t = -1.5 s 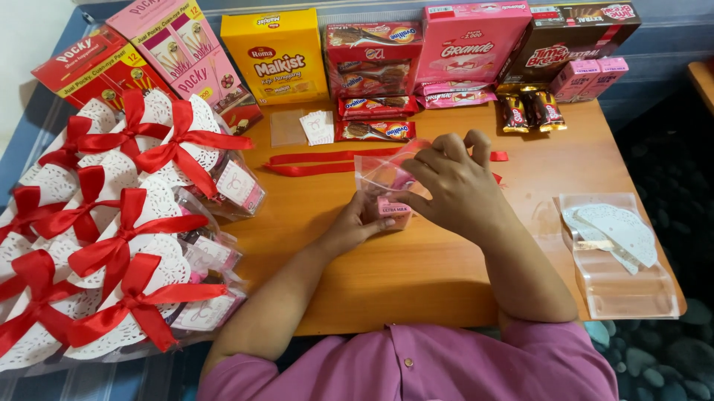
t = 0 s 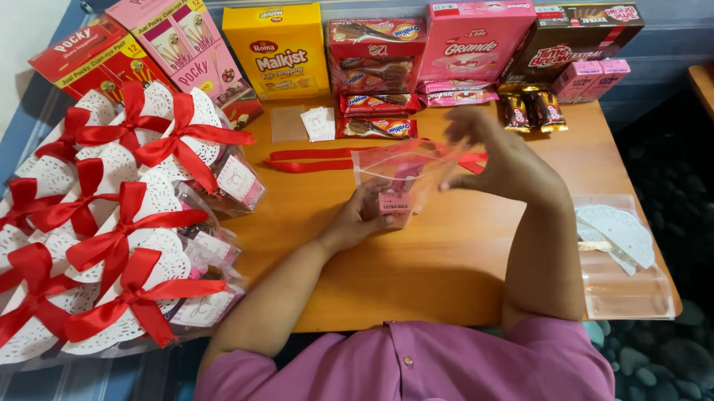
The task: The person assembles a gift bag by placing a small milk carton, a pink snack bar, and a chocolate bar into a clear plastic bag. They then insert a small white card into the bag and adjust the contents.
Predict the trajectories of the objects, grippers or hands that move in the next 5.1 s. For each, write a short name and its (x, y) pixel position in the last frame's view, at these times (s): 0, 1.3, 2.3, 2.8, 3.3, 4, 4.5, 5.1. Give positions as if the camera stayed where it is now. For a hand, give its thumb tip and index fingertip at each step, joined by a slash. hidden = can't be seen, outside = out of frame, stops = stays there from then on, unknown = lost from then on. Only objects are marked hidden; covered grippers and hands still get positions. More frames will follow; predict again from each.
clear zip bag with pink milk carton and pink snack bar: (399, 183) (396, 181) (399, 179) (397, 183) (393, 185) (388, 183) (383, 184) (395, 181)
red Ovaltine snack bar: (377, 129) (378, 129) (500, 91) (457, 129) (400, 173) (386, 177) (377, 183) (385, 176)
left hand: (392, 223)/(384, 183) (392, 220)/(383, 178) (384, 206)/(383, 179) (385, 209)/(384, 181) (393, 217)/(387, 180) (391, 213)/(385, 185) (383, 215)/(380, 189) (389, 208)/(382, 178)
right hand: (443, 189)/(449, 112) (406, 135)/(416, 117) (571, 75)/(593, 74) (506, 113)/(528, 105) (411, 157)/(415, 161) (397, 168)/(389, 153) (372, 197)/(396, 171) (411, 170)/(442, 124)

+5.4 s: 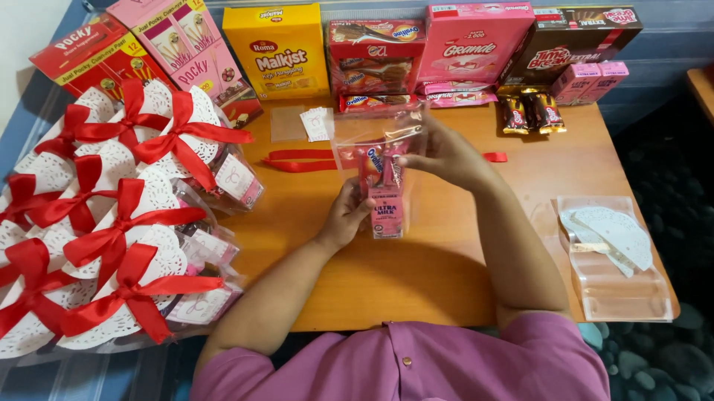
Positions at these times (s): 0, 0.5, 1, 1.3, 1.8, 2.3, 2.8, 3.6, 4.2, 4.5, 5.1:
clear zip bag with pink milk carton and pink snack bar: (382, 173) (378, 171) (378, 171) (376, 169) (373, 167) (374, 168) (381, 173) (392, 189) (402, 194) stops
red Ovaltine snack bar: (373, 165) (367, 163) (366, 163) (364, 161) (361, 159) (362, 159) (369, 165) (382, 178) (388, 186) stops
brown and gold Siip chocolate bar: (548, 113) (548, 113) (548, 113) (548, 113) (548, 113) (545, 111) (526, 68) (439, 97) (416, 138) (412, 137) (415, 169)
left hand: (372, 199)/(371, 181) (367, 189)/(373, 174) (370, 192)/(376, 177) (364, 186)/(371, 178) (363, 189)/(367, 180) (363, 190)/(367, 179) (368, 197)/(373, 183) (379, 209)/(382, 185) (395, 223)/(392, 192) stops
right hand: (391, 164)/(392, 126) (382, 143)/(391, 125) (381, 154)/(383, 129) (394, 143)/(399, 141) (544, 100)/(570, 100) (540, 121)/(565, 110) (523, 85)/(548, 64) (462, 110)/(484, 77) (442, 136)/(433, 104) (431, 146)/(438, 97) (442, 134)/(422, 147)

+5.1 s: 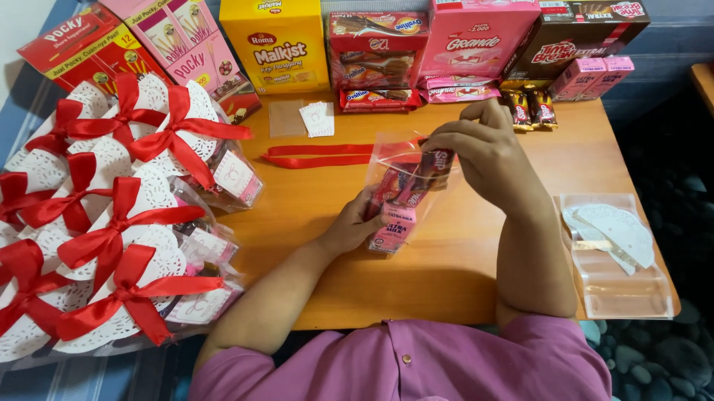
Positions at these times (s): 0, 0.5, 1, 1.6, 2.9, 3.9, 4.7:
brown and gold Siip chocolate bar: (427, 174) (417, 184) (415, 187) (408, 188) (413, 183) (406, 192) (404, 197)
right hand: (447, 132)/(426, 145) (424, 151)/(416, 156) (414, 166)/(416, 163) (425, 161)/(416, 157) (417, 156)/(406, 168) (397, 189)/(390, 151) (400, 191)/(412, 165)

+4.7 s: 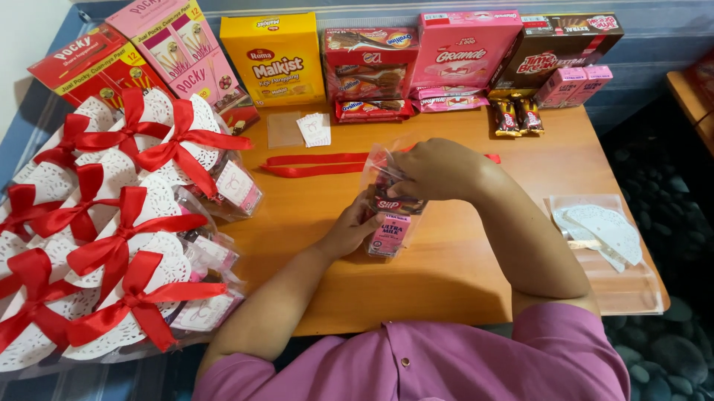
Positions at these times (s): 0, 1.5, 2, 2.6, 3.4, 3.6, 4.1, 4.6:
clear zip bag with pink milk carton and pink snack bar: (392, 202) (394, 180) (425, 148) (432, 148) stops
red Ovaltine snack bar: hidden (380, 163) (414, 141) (419, 138) stops
brown and gold Siip chocolate bar: (398, 202) (392, 189) (419, 162) (425, 157) stops
small white card with pink bow print: (311, 129) (311, 129) (311, 129) (311, 129) (311, 129) (312, 129) (310, 122) (376, 146)
left hand: (388, 221)/(385, 193) (395, 228)/(380, 184) (386, 211)/(376, 180) (353, 182)/(346, 168) (318, 147)/(310, 134) (316, 147)/(311, 137) (306, 133)/(306, 135) (360, 168)/(361, 162)
right hand: (395, 196)/(405, 171) (417, 137)/(415, 149) (462, 121)/(454, 120) (516, 133)/(482, 94) (393, 230)/(392, 231) (390, 230)/(397, 235) (388, 213)/(390, 226) (407, 191)/(391, 182)

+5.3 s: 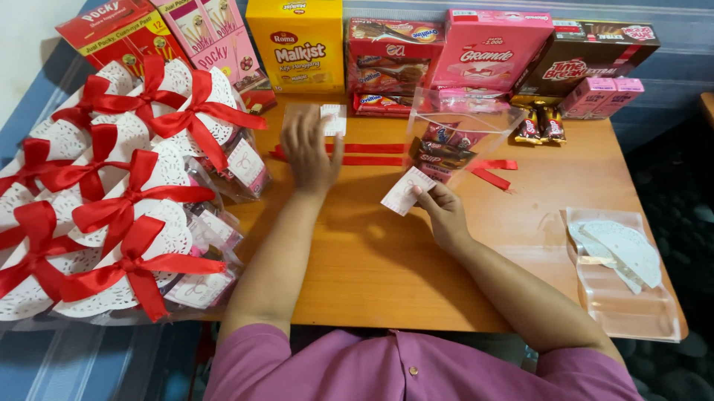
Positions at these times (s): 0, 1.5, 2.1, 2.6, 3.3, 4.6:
small white card with pink bow print: (408, 190) (406, 204) (403, 209) (401, 207) (441, 189) (405, 208)
small clear plastic sleeve: (299, 115) (358, 141) (387, 201) (386, 206) (403, 210) (397, 229)
left hand: (338, 132)/(332, 115) (351, 163)/(342, 160) (389, 212)/(390, 196) (382, 208)/(378, 201) (397, 224)/(396, 202) (395, 222)/(392, 206)
right hand: (415, 187)/(413, 191) (407, 201)/(405, 201) (408, 205)/(406, 205) (410, 204)/(410, 207) (452, 192)/(448, 193) (417, 201)/(420, 181)

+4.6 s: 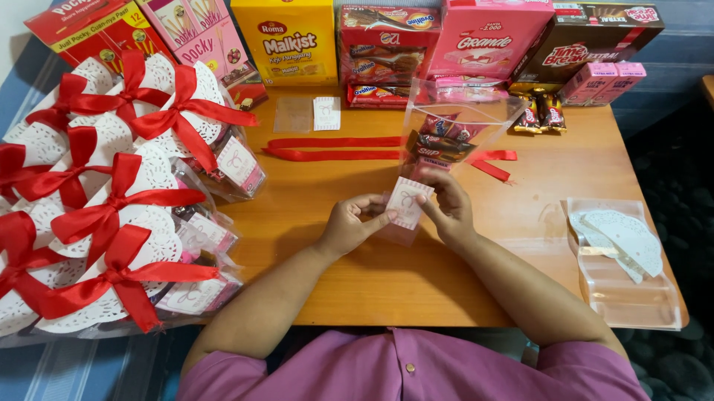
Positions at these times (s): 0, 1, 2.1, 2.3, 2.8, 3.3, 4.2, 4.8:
small white card with pink bow print: (408, 203) (398, 220) (395, 201) (393, 200) (394, 203) (399, 207) stops
small clear plastic sleeve: (399, 224) (398, 222) (394, 200) (392, 199) (393, 200) (398, 205) stops
left hand: (397, 217)/(393, 200) (397, 214)/(395, 199) (388, 201)/(385, 199) (387, 199)/(383, 201) (384, 196)/(383, 202) (389, 203)/(386, 208) stops
right hand: (419, 195)/(422, 173) (409, 197)/(404, 197) (394, 208)/(402, 217) (398, 204)/(403, 213) (404, 204)/(408, 214) stops

